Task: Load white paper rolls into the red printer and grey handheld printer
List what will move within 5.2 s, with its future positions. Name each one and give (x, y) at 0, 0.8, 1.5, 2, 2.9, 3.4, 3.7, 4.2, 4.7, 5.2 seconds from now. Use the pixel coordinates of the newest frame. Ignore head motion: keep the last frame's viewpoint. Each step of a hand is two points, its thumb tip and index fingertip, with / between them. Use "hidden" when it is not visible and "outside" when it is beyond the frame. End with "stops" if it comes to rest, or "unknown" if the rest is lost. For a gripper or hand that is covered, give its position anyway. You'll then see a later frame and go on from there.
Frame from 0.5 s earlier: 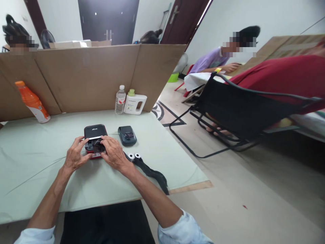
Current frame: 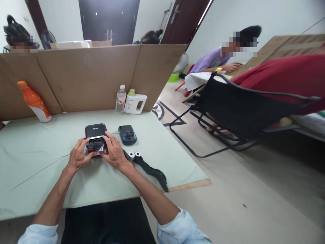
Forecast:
red printer with black lid: (96, 139) (95, 140) (66, 142) stops
grey handheld printer: (127, 135) (127, 135) (127, 135) (127, 135) (130, 131) (124, 132) (122, 132) (127, 132) (109, 131) (107, 136)
left hand: (93, 151)/(91, 139) (92, 152)/(87, 138) (63, 153)/(57, 138) (103, 151)/(108, 141) (128, 141)/(128, 123) (123, 142)/(123, 123) (120, 141)/(119, 121) (126, 142)/(127, 123) (110, 141)/(108, 120) (108, 146)/(106, 126)
right hand: (102, 151)/(102, 137) (98, 151)/(101, 138) (70, 154)/(74, 139) (125, 153)/(122, 144) (143, 153)/(140, 148) (144, 159)/(139, 152) (142, 160)/(138, 149) (138, 156)/(137, 146) (169, 144)/(173, 141) (181, 151)/(185, 149)

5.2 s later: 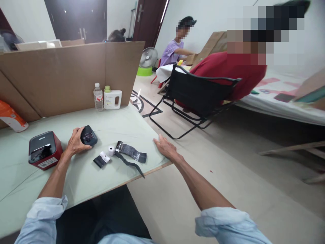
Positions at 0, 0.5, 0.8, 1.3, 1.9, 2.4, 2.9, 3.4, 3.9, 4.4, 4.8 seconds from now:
grey handheld printer: (88, 137) (87, 143) (87, 143) (86, 144) stops
left hand: (90, 147)/(86, 128) (88, 154)/(84, 134) (87, 154)/(81, 135) (88, 154)/(82, 137) (88, 153)/(82, 137) (87, 154)/(82, 137) (87, 153)/(80, 138) (86, 152)/(79, 139) (79, 149)/(79, 141) (75, 150)/(81, 143) (75, 148)/(80, 144)
right hand: (155, 139)/(158, 136) (136, 140)/(136, 133) (106, 154)/(104, 143) (89, 154)/(90, 141) (89, 153)/(87, 147) (88, 155)/(88, 150) (89, 152)/(89, 141) stops

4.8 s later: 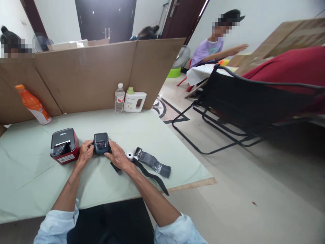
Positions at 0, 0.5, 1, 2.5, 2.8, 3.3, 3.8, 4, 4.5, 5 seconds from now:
left hand: (92, 146)/(96, 142) (92, 144)/(96, 141) (94, 139)/(94, 139) (94, 142)/(94, 135) (94, 141)/(94, 135) (96, 142)/(95, 135) (95, 142)/(95, 133) (96, 140)/(97, 133) (93, 131)/(94, 135) (95, 138)/(95, 133)
right hand: (105, 154)/(107, 140) (105, 154)/(107, 139) (105, 153)/(106, 139) (106, 153)/(107, 139) (106, 153)/(107, 139) (106, 153)/(107, 139) (105, 152)/(107, 139) (105, 152)/(107, 140) (105, 149)/(104, 140) (104, 142)/(102, 140)

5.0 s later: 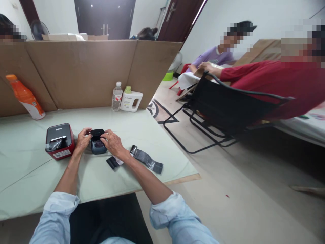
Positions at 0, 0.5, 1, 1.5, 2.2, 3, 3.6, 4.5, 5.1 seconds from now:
white paper roll with short black end: (115, 161) (115, 161) (115, 161) (115, 161) (116, 157) (130, 159) (124, 161) (99, 148) (108, 149)
small dark paper roll with curled tail: hidden hidden (98, 134) (113, 133) (105, 175) (111, 163) (112, 160) (114, 156) (114, 158)
left hand: (92, 135)/(92, 130) (92, 134)/(94, 129) (96, 137)/(97, 134) (115, 139)/(113, 137) (101, 169)/(109, 173) (108, 160)/(119, 160) (116, 159)/(123, 155) (103, 151)/(96, 145) (107, 154)/(104, 153)
right hand: (101, 139)/(99, 137) (102, 145)/(98, 138) (101, 135)/(99, 137) (116, 134)/(115, 138) (120, 161)/(121, 159) (134, 161)/(133, 157) (131, 160)/(123, 156) (117, 160)/(113, 157) (110, 151)/(108, 145)

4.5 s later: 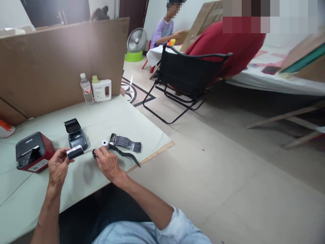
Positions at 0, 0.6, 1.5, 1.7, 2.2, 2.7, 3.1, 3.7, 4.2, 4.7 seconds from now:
grey handheld printer: (77, 138) (77, 138) (77, 138) (77, 138) (77, 138) (77, 138) (76, 142) stops
white paper roll with short black end: (75, 152) (83, 150) (72, 137) (73, 140) (73, 139) (74, 138) (74, 140) (75, 140) hidden hidden
left hand: (77, 154)/(71, 149) (81, 155)/(80, 155) (71, 141)/(74, 138) (74, 142)/(75, 139) (75, 140)/(76, 137) (74, 140)/(77, 137) (66, 142)/(68, 132) (68, 135)/(68, 126) (72, 148)/(74, 139) (80, 155)/(73, 140)
right hand: (98, 157)/(94, 155) (85, 152)/(81, 146) (74, 136)/(70, 138) (77, 137)/(74, 139) (75, 138)/(74, 140) (76, 138)/(75, 139) (78, 145)/(79, 147) (78, 146)/(79, 147) (78, 147)/(79, 149) (79, 149)/(78, 135)

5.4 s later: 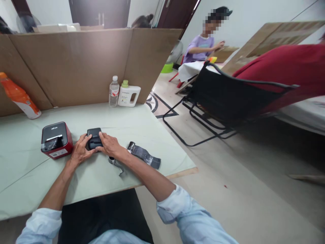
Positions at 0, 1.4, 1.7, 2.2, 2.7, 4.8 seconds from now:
red printer with black lid: (57, 140) (57, 140) (57, 140) (57, 140) (57, 140) (89, 139)
grey handheld printer: (94, 139) (119, 129) stops
left hand: (95, 150)/(92, 137) (117, 139)/(115, 124) (106, 146)/(108, 136) (100, 167)/(102, 156) (111, 162)/(114, 155) (90, 153)/(82, 138)
right hand: (96, 149)/(97, 134) (122, 133)/(121, 126) (121, 145)/(118, 138) (120, 170)/(117, 162) (124, 163)/(120, 157) unknown

